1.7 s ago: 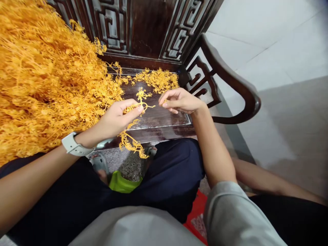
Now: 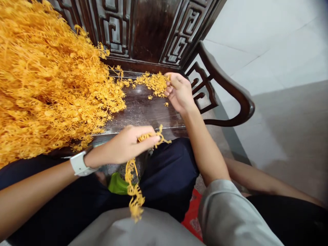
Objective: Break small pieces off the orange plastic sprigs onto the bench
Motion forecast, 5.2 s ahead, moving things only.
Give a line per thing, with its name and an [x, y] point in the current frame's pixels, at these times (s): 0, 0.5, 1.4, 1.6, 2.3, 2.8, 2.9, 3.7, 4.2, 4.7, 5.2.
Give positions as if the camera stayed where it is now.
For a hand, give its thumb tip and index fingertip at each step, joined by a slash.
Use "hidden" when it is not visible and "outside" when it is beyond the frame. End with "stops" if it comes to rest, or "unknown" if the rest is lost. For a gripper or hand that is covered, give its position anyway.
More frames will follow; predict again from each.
orange plastic sprig: [136, 161] [143, 119] [140, 111] [145, 111] [168, 113] [174, 129] [174, 123] [160, 124] [163, 131] [173, 129] [165, 153]
left hand: [161, 141]/[147, 148] [147, 106]/[145, 111] [142, 93]/[136, 105] [142, 93]/[133, 111] [147, 121]/[143, 125] [159, 101]/[159, 88] [160, 107]/[158, 105] [164, 117]/[155, 123] [166, 124]/[156, 129] [165, 127]/[157, 127] [174, 94]/[172, 71]
right hand: [176, 68]/[170, 77] [151, 86]/[149, 90] [140, 102]/[145, 103] [144, 101]/[143, 101] [169, 112]/[171, 113] [171, 126]/[166, 128] [178, 113]/[164, 118] [157, 106]/[153, 105] [161, 101]/[157, 101] [165, 108]/[162, 107] [156, 146]/[156, 145]

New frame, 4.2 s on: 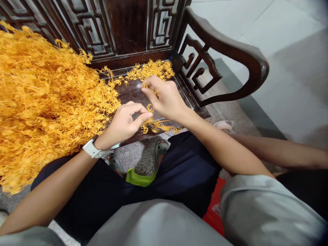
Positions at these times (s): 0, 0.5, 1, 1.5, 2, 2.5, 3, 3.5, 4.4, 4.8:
orange plastic sprig: [152, 121] [149, 116] [162, 143] [147, 115] [134, 107] [130, 121] [114, 107] [137, 110] [129, 119] [111, 101]
left hand: [152, 113]/[145, 120] [136, 116]/[134, 118] [157, 80]/[150, 55] [149, 101]/[145, 99] [126, 88]/[125, 95] [142, 100]/[136, 105] [116, 87]/[111, 95] [135, 109]/[140, 111] [121, 113]/[131, 114] [105, 88]/[105, 92]
right hand: [143, 91]/[141, 92] [155, 97]/[153, 97] [150, 137]/[151, 136] [142, 74]/[140, 82] [128, 106]/[132, 105] [137, 97]/[142, 96] [158, 142]/[151, 138] [142, 82]/[142, 88] [137, 119]/[146, 118] [172, 136]/[164, 129]

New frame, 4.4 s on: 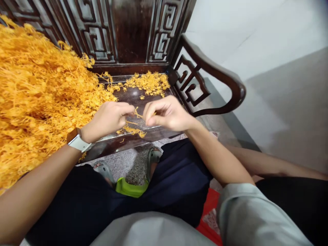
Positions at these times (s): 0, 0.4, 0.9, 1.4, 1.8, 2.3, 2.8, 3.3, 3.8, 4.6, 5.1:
orange plastic sprig: [132, 124] [111, 105] [128, 101] [136, 108] [141, 116] [138, 96] [132, 107] [104, 103] [126, 111] [135, 114] [108, 108]
left hand: [123, 117]/[131, 119] [107, 92]/[107, 95] [129, 100]/[129, 94] [139, 117]/[140, 114] [146, 138]/[147, 134] [148, 109]/[141, 103] [137, 98]/[128, 106] [103, 84]/[94, 91] [129, 100]/[126, 104] [141, 107]/[133, 110] [109, 83]/[100, 93]
right hand: [146, 125]/[151, 125] [181, 142]/[170, 135] [153, 94]/[156, 93] [143, 91]/[143, 93] [141, 97]/[141, 100] [147, 98]/[149, 98] [136, 114]/[140, 115] [170, 203]/[163, 187] [151, 94]/[150, 99] [140, 126]/[146, 133] [150, 170]/[150, 171]

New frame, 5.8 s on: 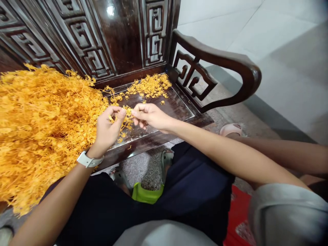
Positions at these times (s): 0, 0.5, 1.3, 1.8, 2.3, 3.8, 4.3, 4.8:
orange plastic sprig: [126, 118] [117, 122] [134, 125] [129, 128] [110, 132] [110, 131] [113, 121] [121, 122]
left hand: [126, 111]/[124, 114] [116, 109]/[114, 114] [128, 126]/[136, 126] [132, 124]/[128, 133] [113, 130]/[104, 138] [108, 116]/[108, 124] [96, 98]/[97, 102] [116, 93]/[116, 101]
right hand: [126, 109]/[135, 118] [144, 176]/[146, 172] [136, 115]/[140, 117] [128, 116]/[138, 117] [149, 84]/[147, 78] [132, 85]/[138, 84] [129, 97]/[129, 98] [127, 108]/[134, 108]

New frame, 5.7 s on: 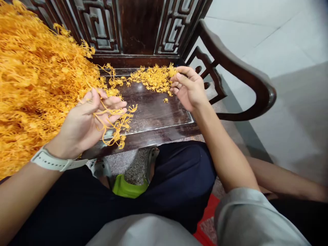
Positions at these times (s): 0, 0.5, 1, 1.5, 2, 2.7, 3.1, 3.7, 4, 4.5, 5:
orange plastic sprig: [117, 122] [116, 122] [119, 111] [106, 117] [112, 123] [134, 111] [128, 126] [122, 110] [127, 110] [128, 114] [145, 127]
left hand: [100, 92]/[105, 98] [99, 79]/[106, 91] [103, 87]/[106, 102] [83, 96]/[90, 106] [98, 94]/[105, 108] [142, 121]/[137, 121] [142, 130]/[134, 135] [121, 120]/[122, 122] [133, 126]/[128, 129] [142, 135]/[133, 136] [145, 148]/[130, 153]
right hand: [177, 73]/[177, 78] [131, 109]/[136, 106] [158, 72]/[162, 80] [151, 102]/[153, 101] [122, 111]/[123, 114] [145, 84]/[149, 95] [181, 63]/[183, 79] [167, 81]/[166, 85] [137, 105]/[139, 104] [139, 109]/[141, 106] [174, 76]/[179, 83]

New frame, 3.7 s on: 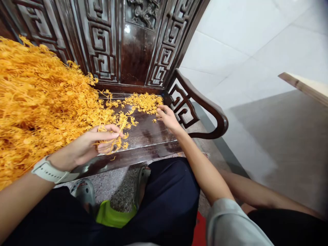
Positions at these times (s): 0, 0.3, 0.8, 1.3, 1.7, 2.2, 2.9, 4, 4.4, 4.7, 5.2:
orange plastic sprig: [121, 128] [124, 128] [124, 131] [138, 142] [124, 131] [134, 134] [126, 139] [124, 131] [116, 138] [104, 137] [107, 141]
left hand: [120, 136]/[120, 138] [129, 141]/[124, 144] [135, 149]/[127, 151] [137, 161]/[124, 166] [129, 144]/[125, 149] [134, 150]/[124, 157] [131, 156]/[120, 165] [110, 121]/[97, 139] [103, 125]/[90, 142] [95, 123]/[84, 138] [96, 125]/[88, 141]
right hand: [155, 108]/[155, 109] [133, 125]/[133, 124] [134, 128]/[135, 125] [160, 104]/[164, 109] [164, 103]/[163, 105] [140, 112]/[145, 118] [148, 135]/[149, 133] [139, 113]/[142, 121] [164, 101]/[166, 109] [149, 149]/[148, 148] [133, 124]/[133, 128]

